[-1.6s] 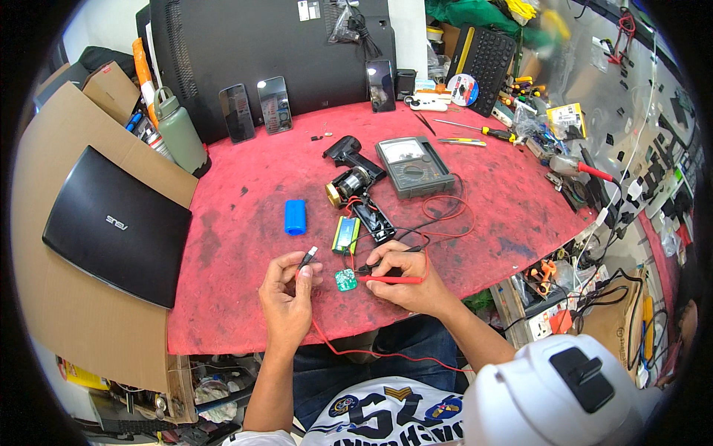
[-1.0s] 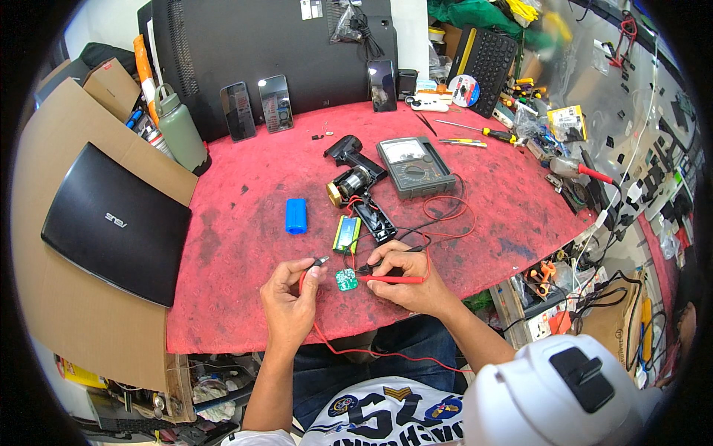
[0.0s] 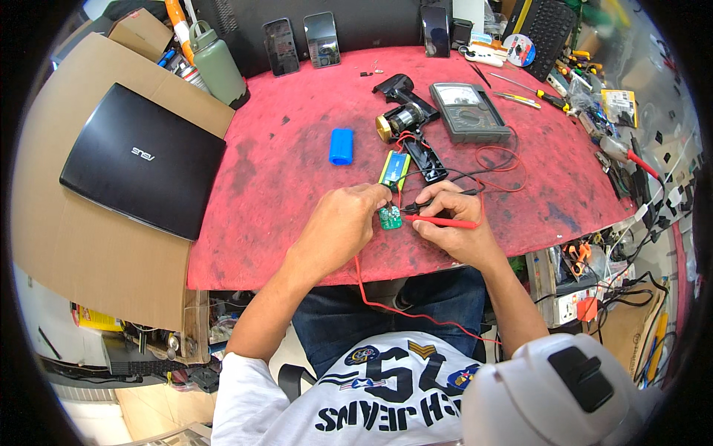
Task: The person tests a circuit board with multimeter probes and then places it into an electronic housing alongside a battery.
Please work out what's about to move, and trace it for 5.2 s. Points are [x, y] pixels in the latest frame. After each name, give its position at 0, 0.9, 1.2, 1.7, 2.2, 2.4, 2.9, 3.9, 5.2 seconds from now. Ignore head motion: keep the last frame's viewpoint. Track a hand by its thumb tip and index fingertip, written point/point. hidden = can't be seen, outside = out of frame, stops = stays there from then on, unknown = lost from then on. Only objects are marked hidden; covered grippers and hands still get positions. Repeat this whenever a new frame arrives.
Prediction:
left hand: [373, 205]/[382, 199] [381, 208]/[383, 202] [378, 211]/[386, 199] [382, 209]/[383, 199] [387, 213]/[382, 204] [391, 214]/[383, 205] [394, 215]/[386, 204] [390, 189]/[393, 169] [380, 182]/[389, 161]

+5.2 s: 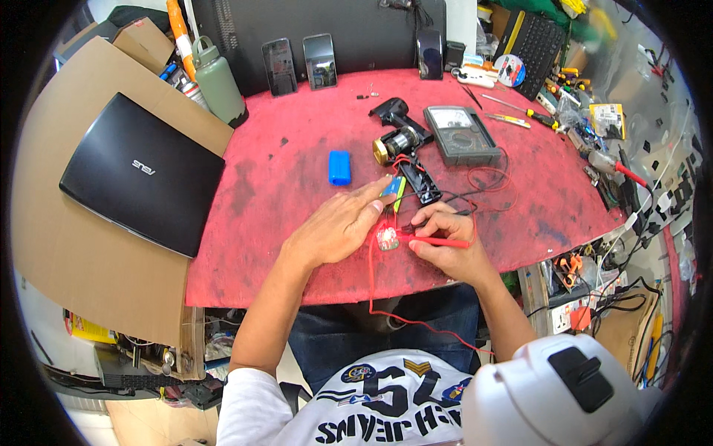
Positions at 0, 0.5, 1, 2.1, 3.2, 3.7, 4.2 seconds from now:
small green circuit board: [388, 239] [386, 241] [386, 242] [420, 231] [387, 214] [383, 213] [381, 218]
yellow-green battery pack: [394, 192] [394, 192] [394, 192] [394, 192] [380, 184] stops
red multimeter probe: [438, 241] [436, 243] [436, 243] [541, 208] [501, 182] stops
black multimeter probe: [427, 223] [425, 225] [425, 225] [524, 178] hidden hidden hidden
red USB cable with black plug: [372, 312] [370, 312] [393, 310] [432, 319] stops
left hand: [377, 204]/[386, 184] [377, 234]/[383, 221] [383, 230]/[379, 220] [383, 263]/[391, 244] [372, 182]/[374, 183] [370, 181]/[374, 178] [374, 183]/[375, 176]
right hand: [412, 247]/[420, 242] [409, 248]/[417, 242] [411, 248]/[419, 242] [538, 165]/[547, 162] [400, 182]/[397, 174] [401, 179]/[398, 176] [405, 173]/[392, 176]

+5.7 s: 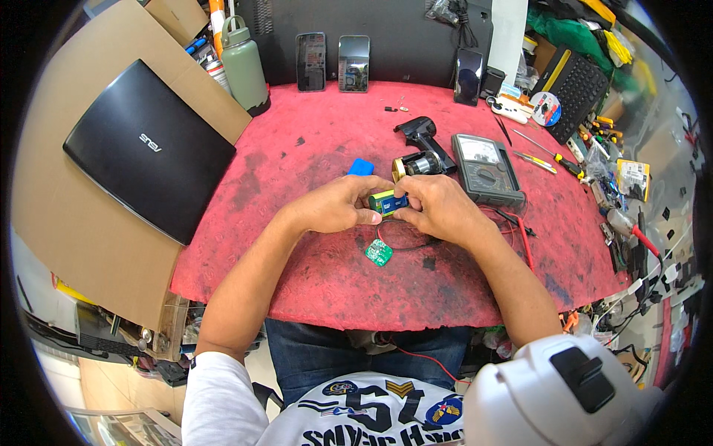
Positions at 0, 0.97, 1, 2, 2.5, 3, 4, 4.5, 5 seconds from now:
small green circuit board: [379, 253] [380, 244] [379, 243] [379, 244] [379, 244] [379, 245] [395, 246] [411, 244] [411, 238]
yellow-green battery pack: [389, 202] [386, 201] [386, 202] [386, 201] [386, 202] [384, 202] [396, 200] [401, 197] [401, 193]
left hand: [383, 219]/[398, 187] [372, 216]/[391, 192] [372, 215]/[390, 192] [371, 219]/[388, 195] [373, 219]/[388, 197] [373, 220]/[388, 195] [401, 221]/[404, 190] [409, 216]/[410, 186] [412, 212]/[413, 182]
right hand: [400, 211]/[400, 194] [420, 229]/[387, 207] [421, 231]/[387, 208] [418, 244]/[398, 209] [421, 241]/[403, 209] [405, 230]/[397, 206] [412, 215]/[406, 184] [417, 210]/[409, 185] [422, 204]/[415, 182]

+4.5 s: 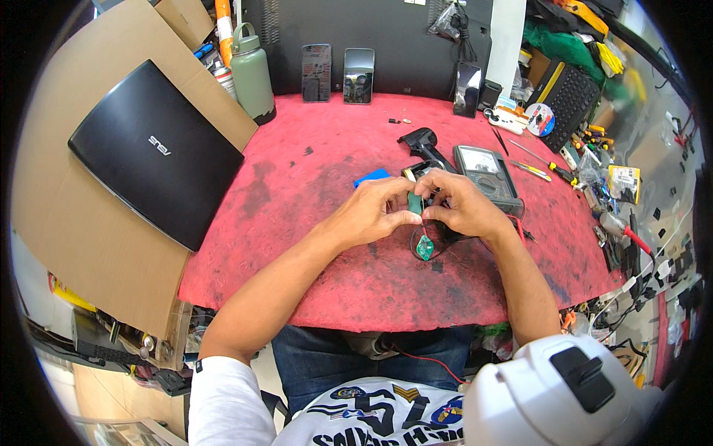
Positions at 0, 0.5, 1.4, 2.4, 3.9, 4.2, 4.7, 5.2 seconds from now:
small green circuit board: [424, 248] [427, 242] [392, 243] [333, 224] [372, 235] [374, 237] [365, 241] [370, 250]
yellow-green battery pack: [416, 204] [418, 200] [405, 205] [353, 195] [399, 209] stops
left hand: [417, 222]/[418, 194] [421, 219]/[421, 190] [389, 215]/[395, 195] [349, 184]/[348, 176] [388, 198]/[376, 203] [389, 198]/[376, 204] [388, 209]/[384, 202] [386, 223]/[390, 197]
right hand: [425, 217]/[418, 194] [429, 211]/[423, 191] [429, 211]/[425, 183] [373, 192]/[366, 183] [417, 222]/[420, 204] [417, 223]/[421, 210] [418, 227]/[422, 212] [431, 201]/[418, 167]

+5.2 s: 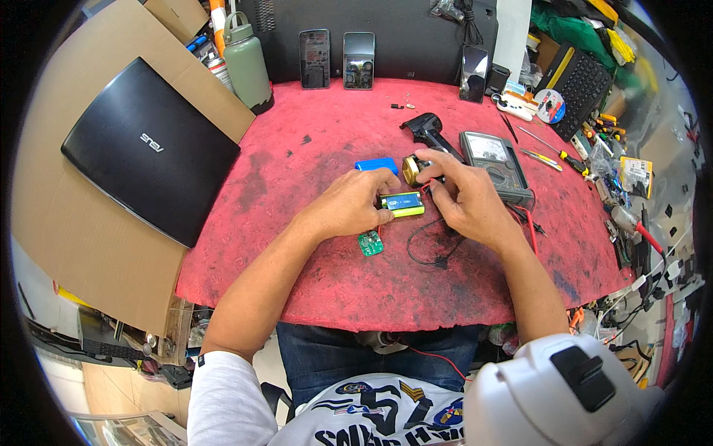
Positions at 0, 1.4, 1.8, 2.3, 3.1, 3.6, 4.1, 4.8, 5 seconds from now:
small green circuit board: [371, 243] [348, 238] [344, 240] [368, 247] [353, 242] [361, 225] [366, 167] [379, 139] [381, 140]
yellow-green battery pack: [403, 204] [390, 204] [382, 202] [402, 203] [403, 206] [403, 198] [411, 185] stops
left hand: [388, 215]/[392, 187] [369, 204]/[373, 189] [373, 202]/[366, 190] [395, 218]/[391, 195] [382, 215]/[383, 193] [390, 194]/[388, 183] [367, 129]/[395, 168] [383, 158]/[394, 169] [385, 158]/[395, 170]
right hand: [434, 191]/[420, 155] [385, 204]/[385, 186] [386, 200]/[376, 189] [449, 193]/[444, 169] [411, 198]/[409, 199] [416, 213]/[412, 192] [422, 192]/[420, 181] [419, 206]/[423, 188] [420, 207]/[423, 189]

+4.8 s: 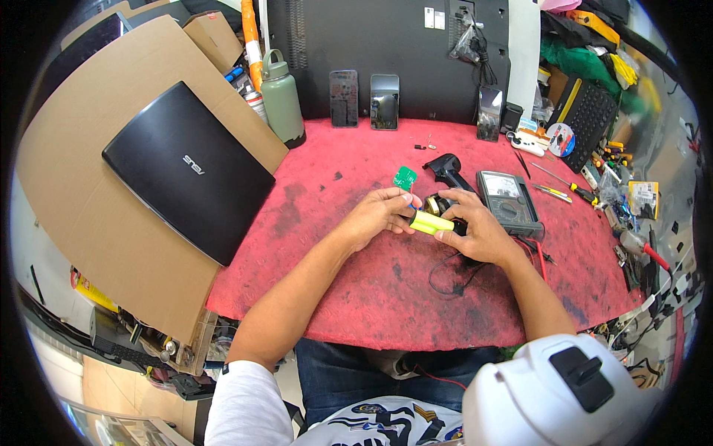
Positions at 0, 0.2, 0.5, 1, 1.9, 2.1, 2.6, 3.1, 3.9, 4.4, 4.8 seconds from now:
small green circuit board: [404, 178] [406, 179] [408, 180] [422, 194] [426, 208] [424, 207] [418, 206] [421, 206] [387, 217] [420, 225] [428, 224]
yellow-green battery pack: [431, 223] [432, 224] [432, 226] [429, 238] [423, 240] stops
left hand: [408, 195]/[417, 206] [409, 196]/[418, 207] [409, 198]/[418, 208] [415, 211]/[418, 221] [422, 216]/[418, 212] [419, 215]/[416, 212] [408, 205]/[414, 201] [414, 210]/[416, 201] [383, 224]/[385, 213] [410, 232]/[406, 217] [414, 224]/[412, 217]
right hand: [439, 240]/[442, 224] [439, 241]/[443, 224] [438, 244]/[443, 226] [436, 238]/[442, 221] [427, 218]/[432, 202] [423, 223]/[433, 197] [416, 223]/[429, 194] [419, 221]/[428, 193] [477, 183]/[481, 170] [567, 197]/[572, 189] unknown

